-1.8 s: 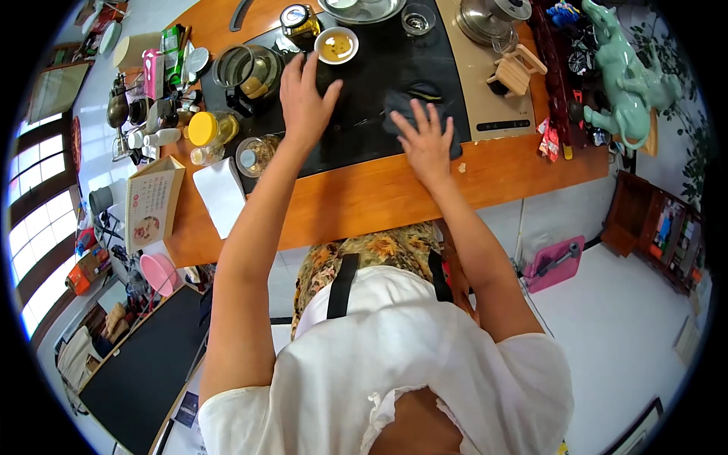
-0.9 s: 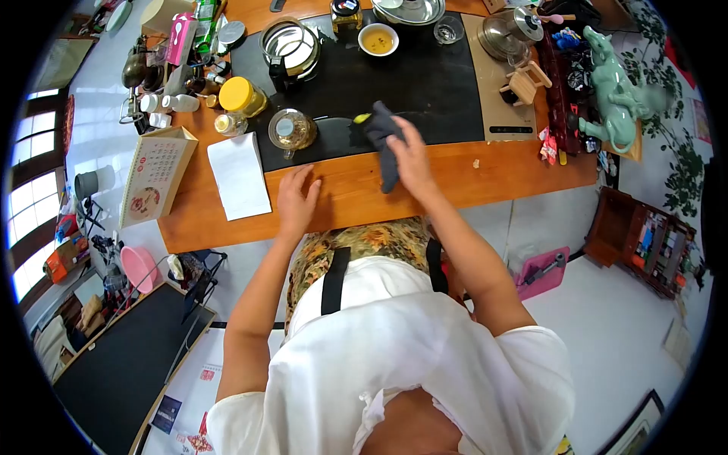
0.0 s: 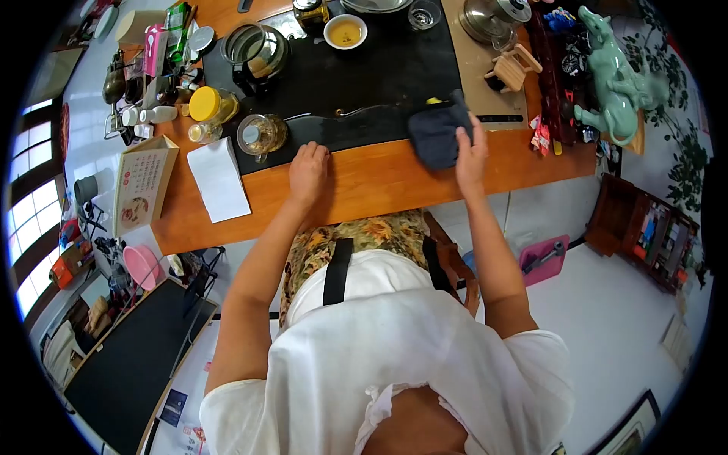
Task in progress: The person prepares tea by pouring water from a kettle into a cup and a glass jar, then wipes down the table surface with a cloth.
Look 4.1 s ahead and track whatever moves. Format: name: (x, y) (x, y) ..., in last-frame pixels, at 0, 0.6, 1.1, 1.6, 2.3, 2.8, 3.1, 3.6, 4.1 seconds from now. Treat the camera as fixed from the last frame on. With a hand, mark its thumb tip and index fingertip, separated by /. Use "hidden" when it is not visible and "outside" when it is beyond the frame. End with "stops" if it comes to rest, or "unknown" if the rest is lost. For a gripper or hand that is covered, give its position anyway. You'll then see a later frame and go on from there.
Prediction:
dark grey and yellow cloth: (439, 133) (437, 148) (443, 143) (442, 141) (440, 139) (437, 135) (401, 128) (407, 129) (368, 132)
left hand: (326, 156)/(324, 154) (397, 96)/(397, 93) (396, 100)/(404, 98) (403, 101)/(409, 97) (402, 100)/(403, 97) (378, 137)/(378, 137) (360, 148)/(365, 147) (350, 179)/(346, 177) (346, 180)/(340, 179)
right hand: (460, 130)/(465, 114) (453, 156)/(459, 139) (443, 158)/(453, 134) unknown

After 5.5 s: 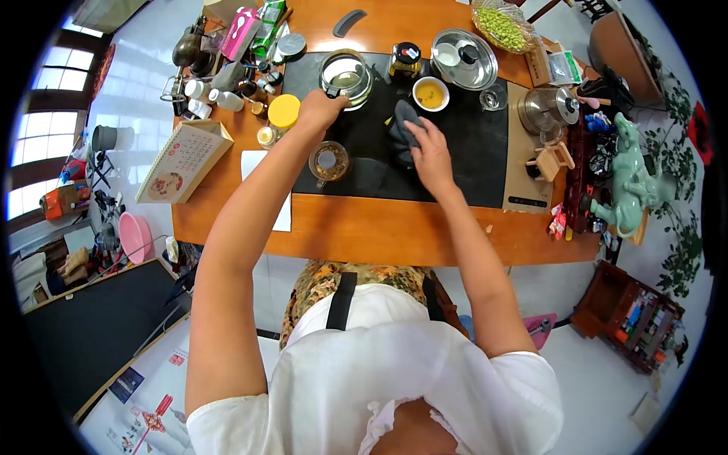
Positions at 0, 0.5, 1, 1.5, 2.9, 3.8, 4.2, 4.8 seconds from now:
dark grey and yellow cloth: (404, 131) (406, 129) (405, 126) (371, 80) (351, 98) (350, 106) (363, 120) (378, 126)
glass kettle with black handle: (345, 80) (347, 80) (346, 78) (320, 47) (303, 57) (315, 60) (329, 61) (335, 68)
left hand: (347, 100)/(329, 99) (345, 99)/(320, 97) (342, 85)/(321, 89) (316, 58)/(291, 70) (293, 66)/(273, 83) (310, 65)/(289, 77) (327, 64)/(303, 75) (336, 67)/(313, 74)
right hand: (414, 148)/(409, 124) (398, 143)/(390, 122) (396, 140)/(390, 123) (362, 98)/(362, 78) (350, 117)/(344, 90) (358, 118)/(339, 111) (365, 144)/(355, 147) (381, 149)/(367, 147)

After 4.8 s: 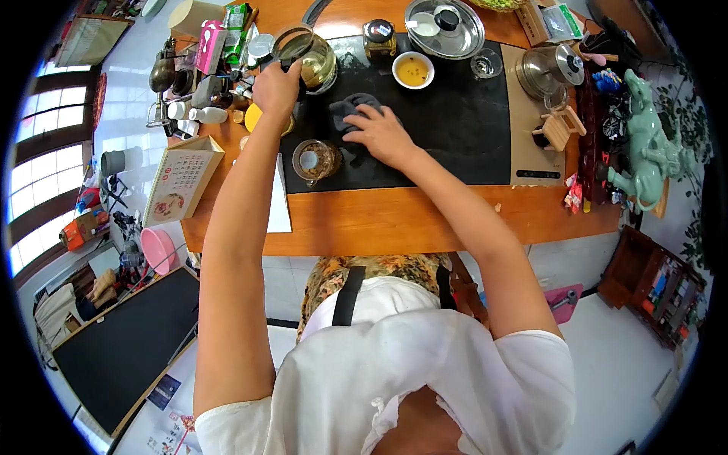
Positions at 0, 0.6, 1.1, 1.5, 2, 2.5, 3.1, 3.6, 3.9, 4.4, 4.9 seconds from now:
dark grey and yellow cloth: (357, 115) (449, 120) (349, 102) (324, 109) (313, 109) (314, 114) (425, 114) (380, 113) (417, 119) (479, 160) (492, 180)
jar with yellow lid: (257, 118) (257, 118) (263, 123) (258, 107) (257, 96) (264, 98) stops
left hand: (301, 62)/(281, 73) (312, 73)/(286, 82) (280, 131)/(254, 111) (271, 111)/(246, 98) (270, 99)/(245, 91) (275, 102)/(248, 92) (279, 105)/(251, 93) (278, 128)/(257, 118) (292, 157)/(282, 146) (322, 191)/(318, 181) (342, 207)/(341, 201)
right hand: (364, 139)/(349, 139) (459, 140)/(444, 138) (350, 123)/(332, 122) (330, 115)/(310, 116) (312, 123)/(295, 127) (305, 128)/(297, 136) (436, 137)/(423, 142) (375, 135)/(359, 129) (411, 145)/(392, 132) (471, 164)/(470, 154) (510, 172)/(503, 160)

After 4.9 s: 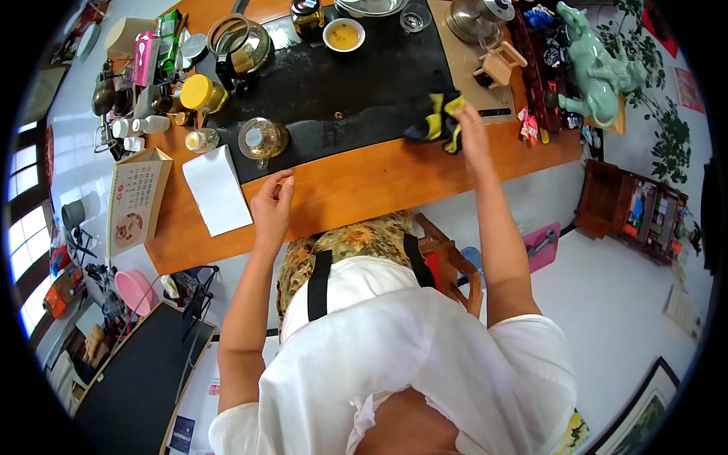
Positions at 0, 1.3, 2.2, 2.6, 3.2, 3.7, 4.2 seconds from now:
dark grey and yellow cloth: (439, 121) (431, 143) (399, 141) (435, 99) (368, 205) (373, 131) (358, 218)
left hand: (291, 180)/(290, 175) (382, 175)/(376, 172) (383, 216)/(386, 219) (380, 231)/(386, 230) (374, 208)/(382, 206) (362, 207)/(374, 207) (360, 211)/(369, 206)
right hand: (456, 107)/(446, 100) (418, 163)/(429, 139) (411, 160)/(398, 145) (439, 110)/(434, 89) (388, 216)/(374, 207) (384, 144)/(373, 129) (380, 219)/(362, 212)

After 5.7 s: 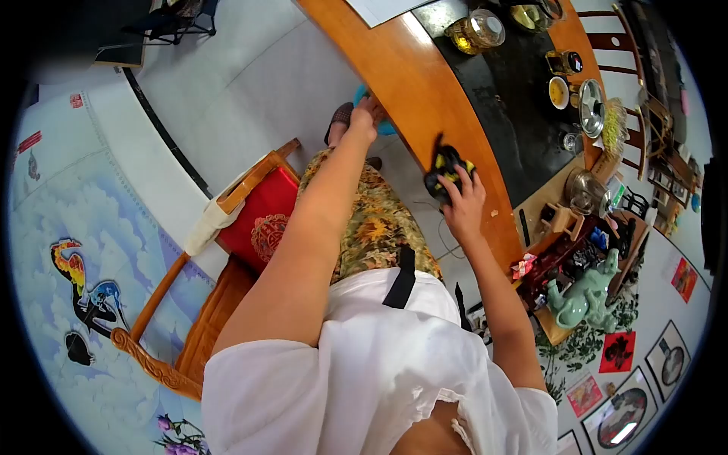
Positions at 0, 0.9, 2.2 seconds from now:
dark grey and yellow cloth: (447, 173) (493, 162) (532, 58)
left hand: (369, 97)/(375, 93) (407, 102)/(402, 96) (455, 117)/(453, 87)
right hand: (451, 202)/(442, 179) (476, 180)/(491, 161) (523, 54)/(528, 50)

